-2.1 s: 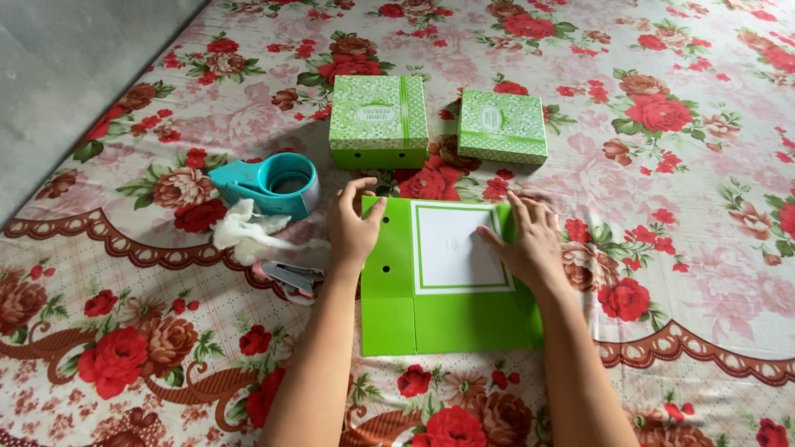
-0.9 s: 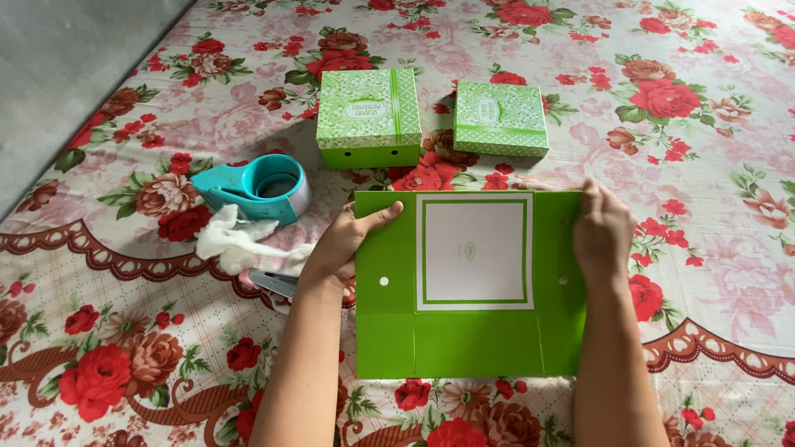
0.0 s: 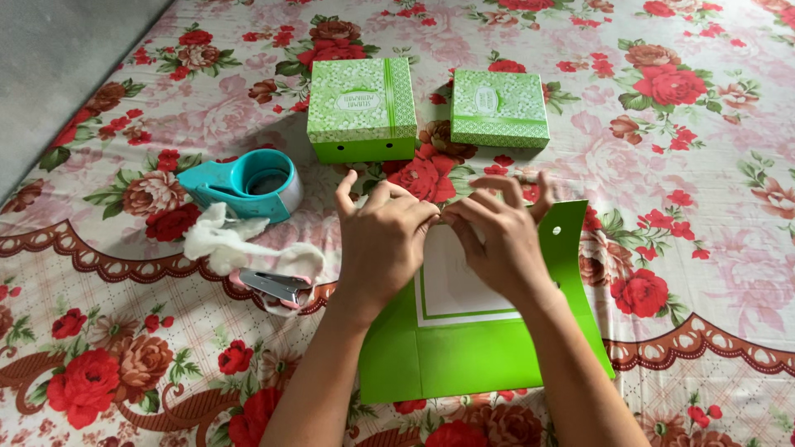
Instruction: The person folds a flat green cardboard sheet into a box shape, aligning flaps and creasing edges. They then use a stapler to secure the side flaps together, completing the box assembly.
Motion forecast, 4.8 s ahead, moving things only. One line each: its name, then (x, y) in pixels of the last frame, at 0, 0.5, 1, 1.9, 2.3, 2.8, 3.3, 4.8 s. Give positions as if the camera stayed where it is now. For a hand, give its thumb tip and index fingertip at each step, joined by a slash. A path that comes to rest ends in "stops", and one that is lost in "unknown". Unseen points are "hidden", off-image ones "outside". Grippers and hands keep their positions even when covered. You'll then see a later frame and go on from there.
flat green cardboard box blank: (478, 298) (460, 312) (460, 310) (469, 285) (518, 258) (505, 260) (493, 301) (498, 262)
left hand: (435, 218)/(436, 214) (417, 220)/(417, 215) (408, 218)/(408, 211) (432, 248)/(420, 190) (391, 233)/(359, 190) (419, 212)/(403, 195) (440, 247)/(428, 227) (511, 332)/(519, 292)
right hand: (449, 219)/(450, 217) (522, 225)/(513, 203) (551, 202)/(547, 192) (441, 237)/(446, 198) (507, 209)/(528, 176) (515, 212)/(551, 176) (485, 231)/(504, 183) (566, 203)/(591, 167)

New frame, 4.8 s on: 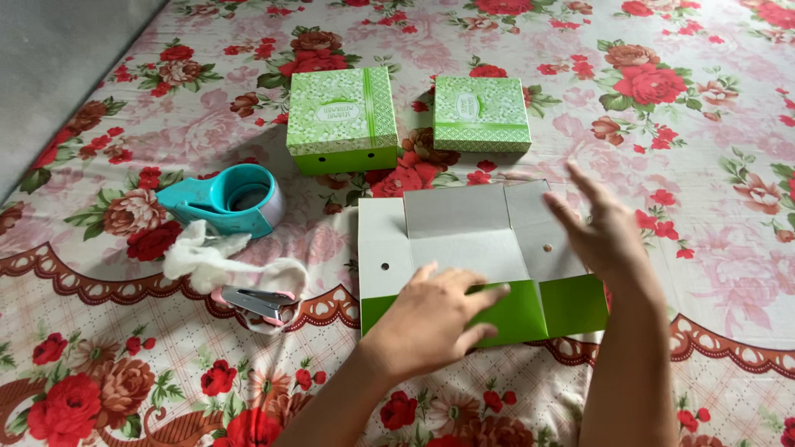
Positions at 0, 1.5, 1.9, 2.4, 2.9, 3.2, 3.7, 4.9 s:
flat green cardboard box blank: (478, 264) (468, 262) (459, 260) (455, 263) (464, 267) (467, 272) (460, 269) (456, 292)
left hand: (493, 337)/(502, 295) (385, 241)/(342, 180) (385, 243)/(349, 181) (384, 250)/(375, 227) (434, 301)/(379, 250) (405, 308)/(378, 243) (362, 248)/(340, 242) (373, 266)/(373, 260)
right hand: (545, 201)/(570, 163) (454, 226)/(468, 181) (429, 263)/(431, 170) (435, 267)/(444, 174) (423, 248)/(413, 192) (399, 271)/(393, 237) (383, 279)/(379, 243) (393, 261)/(386, 251)

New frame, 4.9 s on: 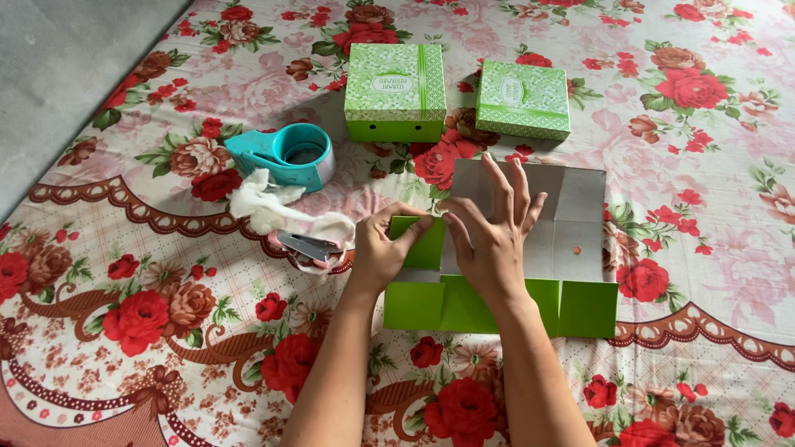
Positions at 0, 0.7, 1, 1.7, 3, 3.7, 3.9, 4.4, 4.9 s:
flat green cardboard box blank: (501, 252) (508, 268) (504, 267) (501, 248) (473, 229) (458, 216) (460, 219) (465, 221) (466, 230)
left hand: (428, 222)/(426, 219) (435, 212)/(431, 211) (438, 210)/(427, 214) (431, 215)/(432, 216) (410, 190)/(405, 188) (504, 248)/(494, 199) (507, 259)/(493, 207) (516, 266)/(499, 202) (524, 271)/(492, 190)
right hand: (447, 219)/(443, 209) (448, 225)/(445, 221) (442, 228)/(444, 204) (453, 229)/(454, 189) (559, 200)/(578, 178) (540, 191)/(544, 182) (541, 198)/(547, 161) (542, 189)/(548, 163) (564, 204)/(550, 189)

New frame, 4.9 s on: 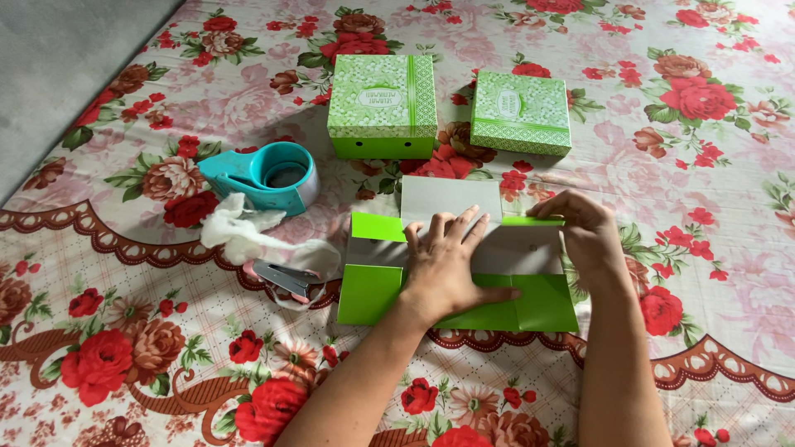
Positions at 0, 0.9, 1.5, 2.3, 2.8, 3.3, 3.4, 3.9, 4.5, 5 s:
flat green cardboard box blank: (456, 257) (456, 255) (452, 261) (464, 262) (464, 235) (451, 243) (449, 237) (451, 236) (462, 236) (467, 241)
left hand: (518, 306)/(483, 214) (518, 299)/(502, 230) (516, 234)/(516, 199) (527, 215)/(516, 224) (511, 196)/(503, 127) (487, 216)/(509, 179) (494, 221)/(505, 177) (519, 212)/(509, 160) (430, 218)/(400, 180) (420, 208)/(433, 207)
right hand: (561, 228)/(546, 213) (529, 232)/(541, 225) (554, 214)/(548, 213) (542, 209)/(536, 211) (554, 202)/(553, 195) (511, 227)/(509, 202) (499, 229)/(505, 196) (516, 225)/(528, 186) (524, 222)/(540, 187) (542, 203)/(546, 179)

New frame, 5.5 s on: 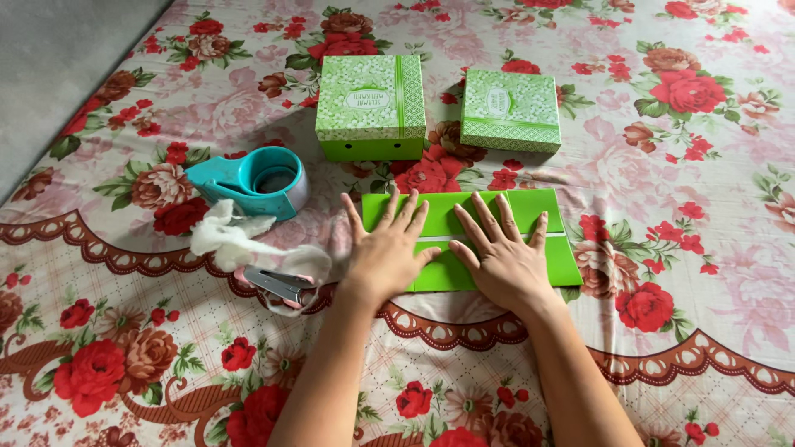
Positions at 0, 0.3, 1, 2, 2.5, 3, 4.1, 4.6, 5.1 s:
flat green cardboard box blank: (465, 238) (468, 238) (465, 250) (466, 241) (463, 246) (500, 268) (468, 310) (467, 262) (550, 143)
left hand: (437, 250)/(423, 202) (447, 240)/(436, 195) (454, 252)/(440, 202) (432, 239)/(388, 187) (415, 217)/(408, 199) (418, 231)/(419, 216) (416, 251)/(416, 247) (387, 216)/(385, 213) (430, 206)/(420, 189)
right hand: (453, 244)/(458, 203) (463, 237)/(462, 201) (455, 248)/(456, 209) (476, 235)/(482, 195) (496, 223)/(518, 189) (474, 227)/(472, 202) (503, 255)/(500, 244) (586, 191)/(556, 186) (525, 213)/(526, 190)

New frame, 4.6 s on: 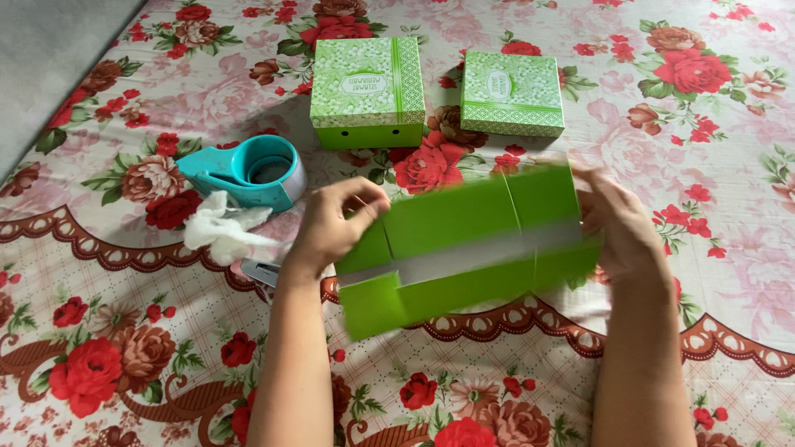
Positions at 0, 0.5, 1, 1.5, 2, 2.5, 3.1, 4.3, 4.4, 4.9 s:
flat green cardboard box blank: (466, 251) (551, 127) (483, 230) (482, 236) (468, 228) (472, 229) (467, 227) (454, 239) (454, 237) (463, 244)
left hand: (384, 205)/(382, 201) (428, 194)/(418, 177) (384, 184)/(367, 161) (444, 244)/(430, 186) (444, 224)/(442, 182) (420, 212)/(410, 182) (415, 212)/(372, 175) (423, 215)/(413, 179) (397, 212)/(387, 188) (397, 213)/(363, 181)
right hand: (586, 176)/(555, 172) (525, 200)/(525, 176) (489, 250)/(440, 211) (444, 299)/(447, 220) (454, 234)/(452, 192) (505, 213)/(512, 179) (523, 205)/(556, 174) (479, 221)/(494, 178) (502, 216)/(518, 174) (532, 213)/(548, 178)

